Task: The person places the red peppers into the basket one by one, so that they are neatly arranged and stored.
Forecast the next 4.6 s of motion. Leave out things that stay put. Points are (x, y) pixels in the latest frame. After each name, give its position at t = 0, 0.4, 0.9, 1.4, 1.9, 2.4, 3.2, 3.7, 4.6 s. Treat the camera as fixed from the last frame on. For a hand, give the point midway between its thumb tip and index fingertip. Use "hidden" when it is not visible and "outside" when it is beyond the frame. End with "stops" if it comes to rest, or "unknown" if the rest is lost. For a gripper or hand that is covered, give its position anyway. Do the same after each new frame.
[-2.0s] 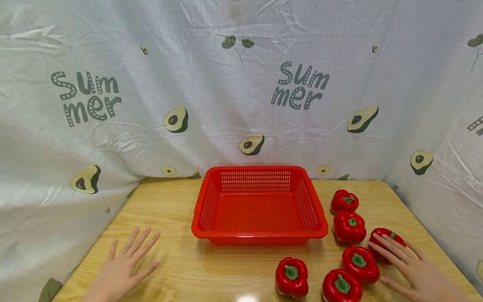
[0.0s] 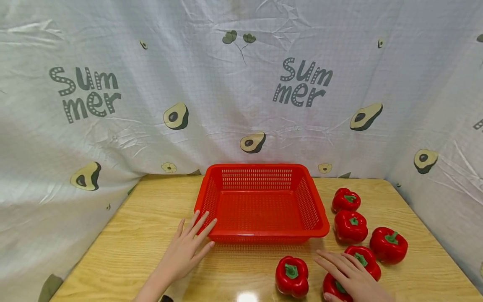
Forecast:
red bell pepper: (291, 277) (291, 277) (291, 277) (291, 277) (291, 277) (291, 277) (292, 277) (293, 276) (301, 270)
left hand: (214, 231) (218, 219) (219, 218) unknown
right hand: (311, 275) (302, 277) (293, 277) (282, 278) (278, 279) (278, 279) (278, 280) (279, 280) (288, 275)

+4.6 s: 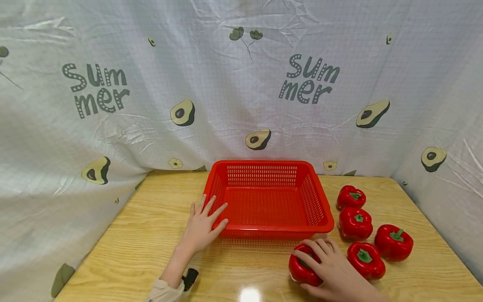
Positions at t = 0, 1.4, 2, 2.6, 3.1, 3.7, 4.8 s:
red bell pepper: (306, 265) (335, 213) (321, 185) (308, 175) (303, 173) (299, 174) (295, 180)
right hand: (293, 270) (322, 213) (310, 187) (297, 175) (293, 171) (289, 173) (287, 182)

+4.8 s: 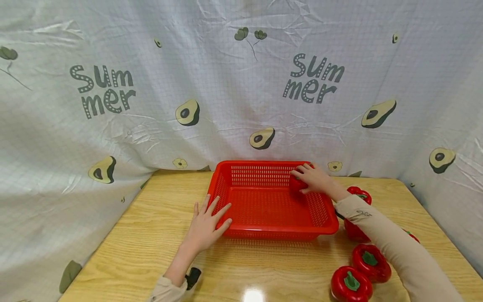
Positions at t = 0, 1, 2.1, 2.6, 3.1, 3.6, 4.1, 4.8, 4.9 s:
right hand: (292, 183) (290, 187) (294, 182) (300, 188) (307, 203) (313, 224) (325, 252) (333, 287) (333, 291)

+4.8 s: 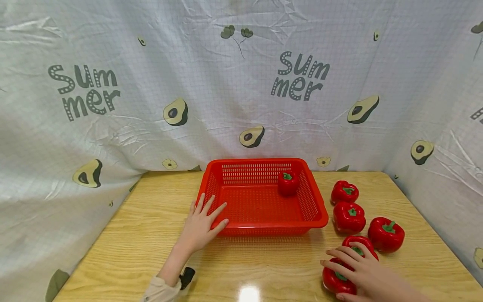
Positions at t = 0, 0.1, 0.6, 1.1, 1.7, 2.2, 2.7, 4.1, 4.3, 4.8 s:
red bell pepper: (342, 279) (342, 279) (342, 279) (342, 279) (342, 278) (340, 273) (336, 262) (329, 215) (326, 209) (315, 196)
right hand: (323, 280) (323, 283) (325, 289) (325, 290) (325, 288) (323, 283) (318, 271) (311, 222) (309, 216) (300, 203)

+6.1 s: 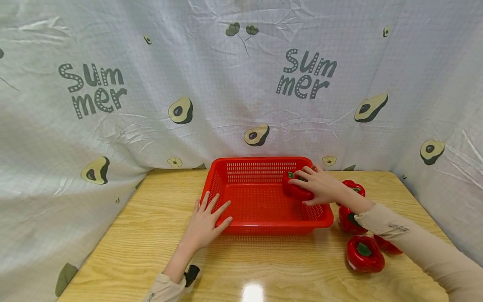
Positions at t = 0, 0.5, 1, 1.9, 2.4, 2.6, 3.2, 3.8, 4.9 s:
red bell pepper: (302, 187) (300, 188) (300, 190) (299, 198) stops
right hand: (293, 192) (291, 194) (291, 197) (292, 202) (290, 202) (290, 202) (289, 203) (291, 201) (307, 201)

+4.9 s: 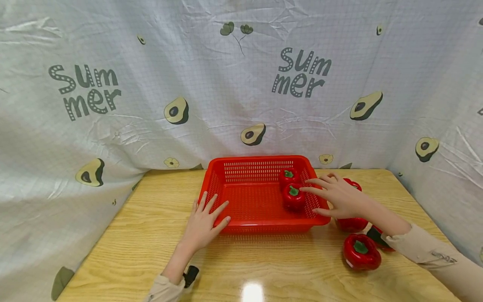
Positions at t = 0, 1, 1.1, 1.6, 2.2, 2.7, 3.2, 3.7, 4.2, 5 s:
red bell pepper: (362, 253) (362, 253) (362, 253) (362, 253) (362, 253) (362, 253) (362, 253) (361, 249) (361, 246) (356, 231)
right hand: (304, 201) (335, 230) (337, 233) (342, 243) (343, 251) (343, 254) (342, 255) (343, 253) (341, 250) (336, 234)

